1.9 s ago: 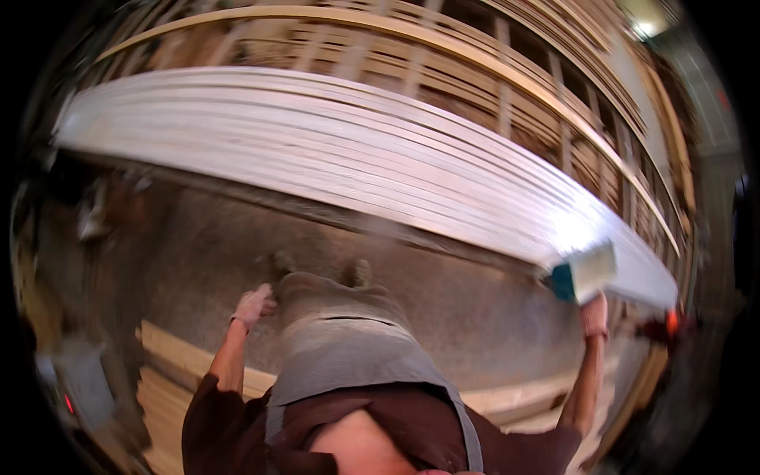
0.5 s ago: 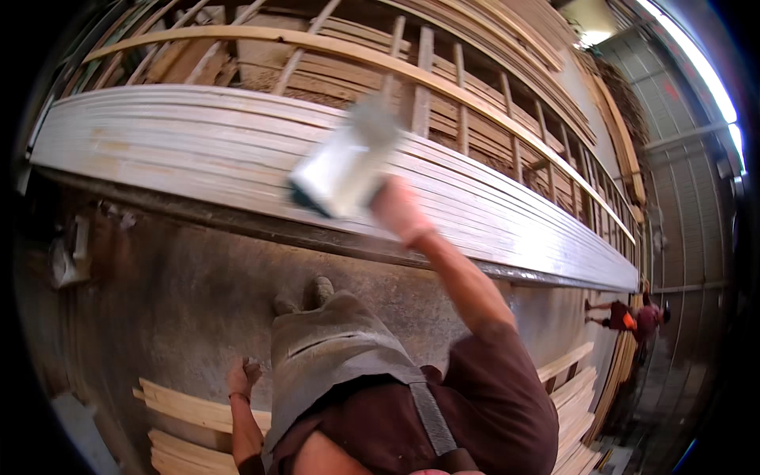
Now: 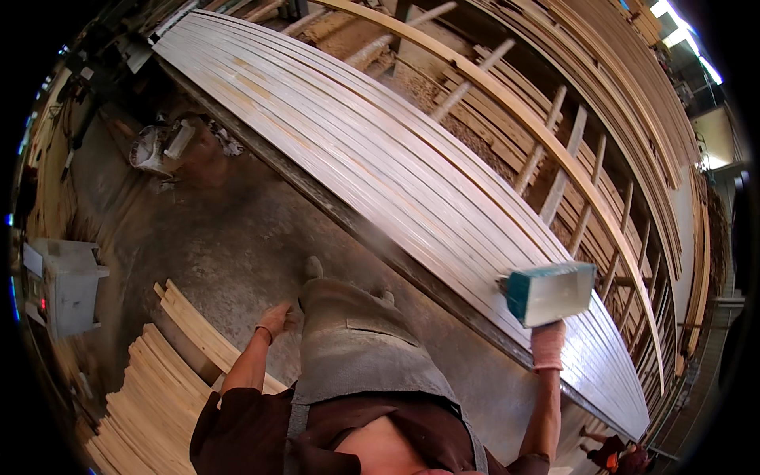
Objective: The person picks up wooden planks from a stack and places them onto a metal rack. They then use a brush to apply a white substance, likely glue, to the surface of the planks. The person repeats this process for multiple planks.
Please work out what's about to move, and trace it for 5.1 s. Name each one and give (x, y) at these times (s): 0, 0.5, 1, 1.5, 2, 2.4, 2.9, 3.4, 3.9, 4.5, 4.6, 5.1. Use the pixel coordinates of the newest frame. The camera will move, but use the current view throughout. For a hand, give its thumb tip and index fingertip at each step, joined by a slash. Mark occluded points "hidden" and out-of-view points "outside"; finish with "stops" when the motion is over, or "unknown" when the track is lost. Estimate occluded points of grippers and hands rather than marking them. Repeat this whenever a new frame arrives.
teal glue applicator brush: (549, 293) (297, 67) (412, 158) (250, 47) (232, 47) (487, 224) (557, 273) (432, 116) (266, 19) (354, 70) (327, 58) (300, 44)
left hand: (288, 302)/(295, 310) (246, 283)/(257, 292) (243, 269)/(254, 278) (236, 270)/(247, 273) (243, 310)/(256, 319) (255, 242)/(259, 249) (279, 259)/(284, 272) (263, 252)/(272, 265) (216, 249)/(228, 260) (232, 284)/(242, 295) (226, 275)/(237, 287) (170, 206)/(182, 212)
right hand: (536, 323)/(536, 318) (318, 90)/(325, 88) (421, 188)/(428, 185) (264, 61)/(272, 59) (249, 60)/(257, 59) (506, 275)/(509, 275) (545, 301)/(545, 294) (453, 137)/(450, 132) (276, 29)/(285, 30) (363, 90)/(370, 90) (336, 76)/(344, 77) (302, 58)/(312, 61)

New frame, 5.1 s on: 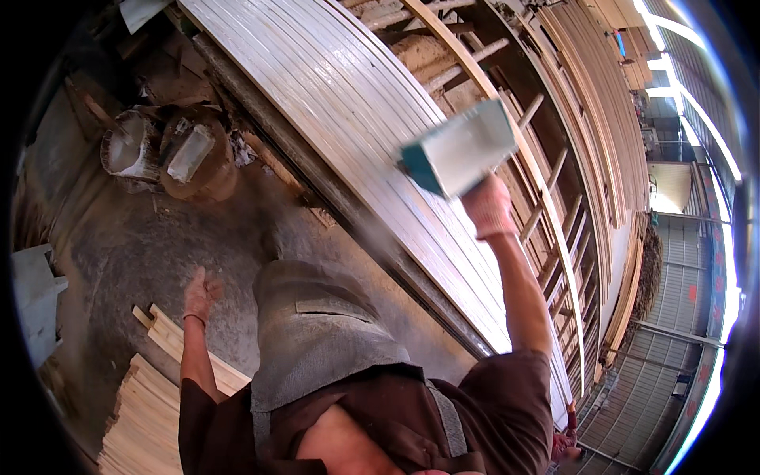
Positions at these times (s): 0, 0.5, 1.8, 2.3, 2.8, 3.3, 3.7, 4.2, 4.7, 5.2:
teal glue applicator brush: (460, 148) (501, 247) (421, 149) (429, 249) (521, 362) (460, 232) (292, 136) (436, 139) outside (287, 59)
left hand: (200, 268)/(215, 273) (241, 293)/(248, 302) (222, 285)/(232, 294) (212, 253)/(218, 267) (253, 264)/(253, 275) (223, 288)/(229, 295) (178, 307)/(192, 309) (186, 267)/(200, 272) (191, 313)/(208, 317) (180, 317)/(194, 320)
right hand: (467, 181)/(469, 183) (500, 275)/(500, 270) (440, 212)/(443, 215) (434, 285)/(438, 285) (504, 381)/(507, 375) (455, 265)/(459, 259) (309, 167)/(309, 152) (434, 173)/(446, 171) outside (290, 95)/(300, 75)

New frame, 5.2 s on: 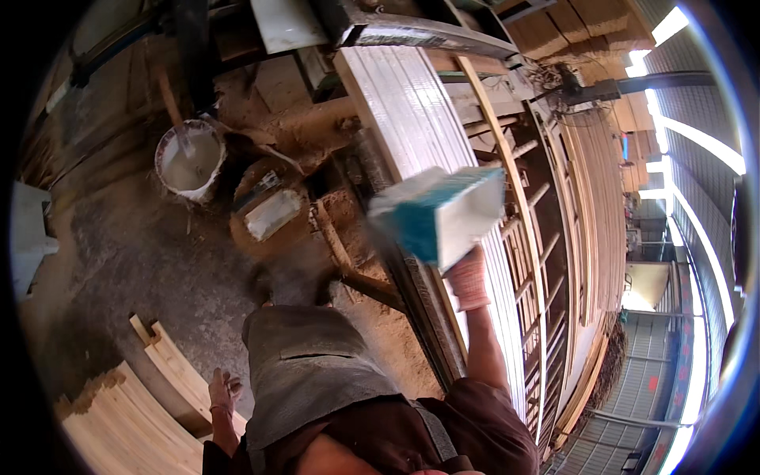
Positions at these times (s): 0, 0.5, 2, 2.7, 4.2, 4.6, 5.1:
teal glue applicator brush: (442, 216) (473, 143) (277, 207) (277, 207) hidden hidden hidden
long wooden plank: hidden hidden hidden hidden (453, 296) (476, 325) (486, 329)
left hand: (219, 368)/(231, 372) (225, 356)/(237, 361) (211, 345)/(219, 354) (296, 342)/(295, 328) (326, 124)/(316, 130) (529, 177)/(517, 168) (503, 185)/(499, 181)
right hand: (435, 249)/(442, 230) (465, 167)/(472, 170) (323, 295)/(326, 287) (530, 272)/(536, 270) (499, 294)/(490, 308) (506, 291)/(495, 302) (536, 292)/(523, 300)

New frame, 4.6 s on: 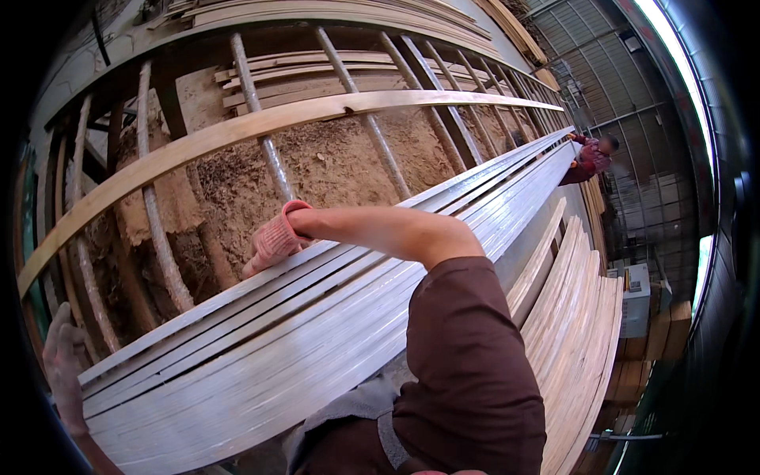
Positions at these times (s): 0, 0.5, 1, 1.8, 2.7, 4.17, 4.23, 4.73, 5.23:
long wooden plank: (321, 249) (331, 238) (342, 226) (308, 191) (145, 111) stops
small bunch of wooden planks: hidden hidden (349, 259) (349, 259) (349, 259) (155, 185) (151, 175) (150, 159) (155, 200)
left hand: (64, 327)/(65, 312) (94, 336)/(92, 338) (97, 323)/(93, 339) (70, 306)/(75, 326) (118, 296)/(99, 274) (164, 374)/(129, 350) (165, 382)/(130, 356) (158, 389)/(124, 362) (166, 409)/(131, 386)
right hand: (251, 278)/(274, 272) (244, 268)/(270, 251) (352, 174)/(383, 192) (325, 133)/(348, 156) (225, 183)/(243, 181) (229, 154)/(222, 161) (223, 140)/(217, 146) (221, 126)/(217, 128) (237, 187)/(226, 195)

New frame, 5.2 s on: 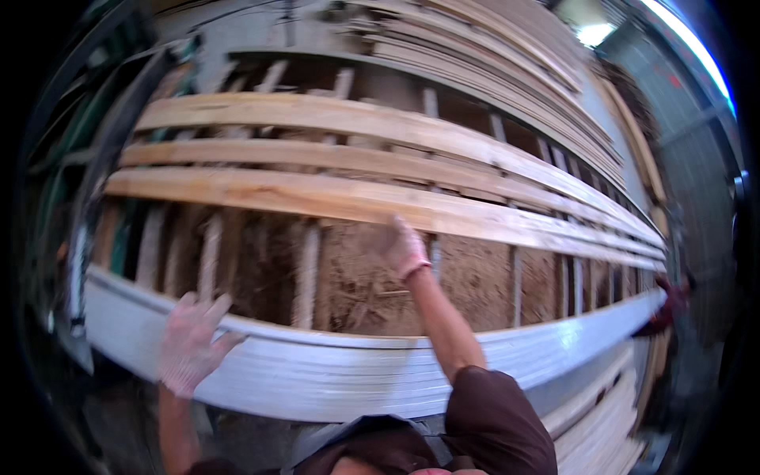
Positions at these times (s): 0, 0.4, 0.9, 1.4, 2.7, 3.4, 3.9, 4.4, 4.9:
small bunch of wooden planks: (350, 190) (270, 212) (300, 150) (300, 150) (300, 150) (300, 150) hidden hidden hidden
small bunch of wooden planks: hidden (275, 343) (275, 343) (292, 351) (336, 214) (323, 276) (325, 199) stops
long wooden plank: hidden hidden hidden hidden hidden (299, 383) (299, 383) (309, 347) (477, 238)
left hand: (243, 339)/(226, 300) (244, 350)/(220, 313) (236, 358)/(212, 326) (216, 375)/(186, 348) (249, 360)/(227, 331) (243, 371)/(222, 340) (268, 432)/(262, 414) (306, 450)/(309, 443) (313, 420)/(325, 420)
right hand: (399, 220)/(385, 220) (399, 234)/(391, 241) (377, 207)/(375, 211) (379, 327)/(387, 341) (403, 227)/(388, 225) (397, 297)/(390, 302) (399, 217)/(395, 224) (386, 330)/(398, 314) (369, 355)/(376, 350)

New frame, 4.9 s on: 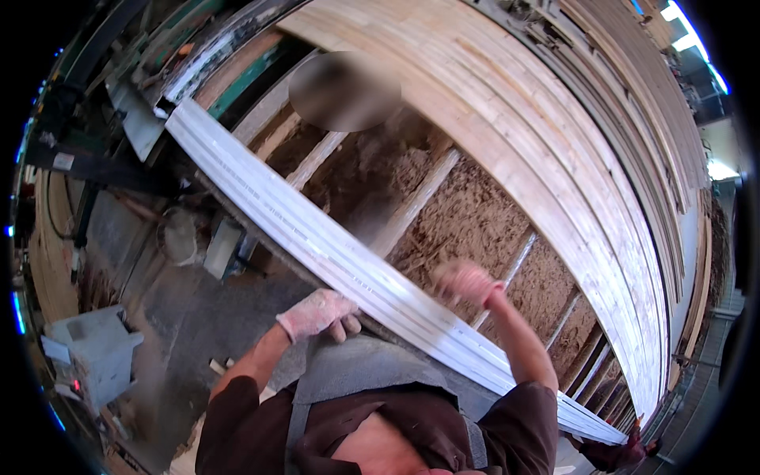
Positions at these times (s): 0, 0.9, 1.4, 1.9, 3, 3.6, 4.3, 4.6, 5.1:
bunch of glue-edged wooden planks: (362, 279) (460, 270) (499, 305) (514, 283) (525, 278) (435, 280) (425, 249) (398, 199) (406, 205)
left hand: (353, 307)/(359, 316) (397, 256)/(394, 265) (387, 245)/(388, 249) (305, 159)/(332, 178) (325, 120)/(336, 132) (291, 195)/(305, 200) (325, 190)/(334, 203) (334, 181)/(349, 193) (349, 205)/(353, 210)
right hand: (437, 278)/(440, 282) (441, 328)/(432, 336) (522, 347)/(514, 328) (538, 326)/(527, 300) (542, 311)/(532, 296) (499, 356)/(491, 344) (511, 338)/(503, 331) (512, 331)/(504, 318) (518, 322)/(507, 327)

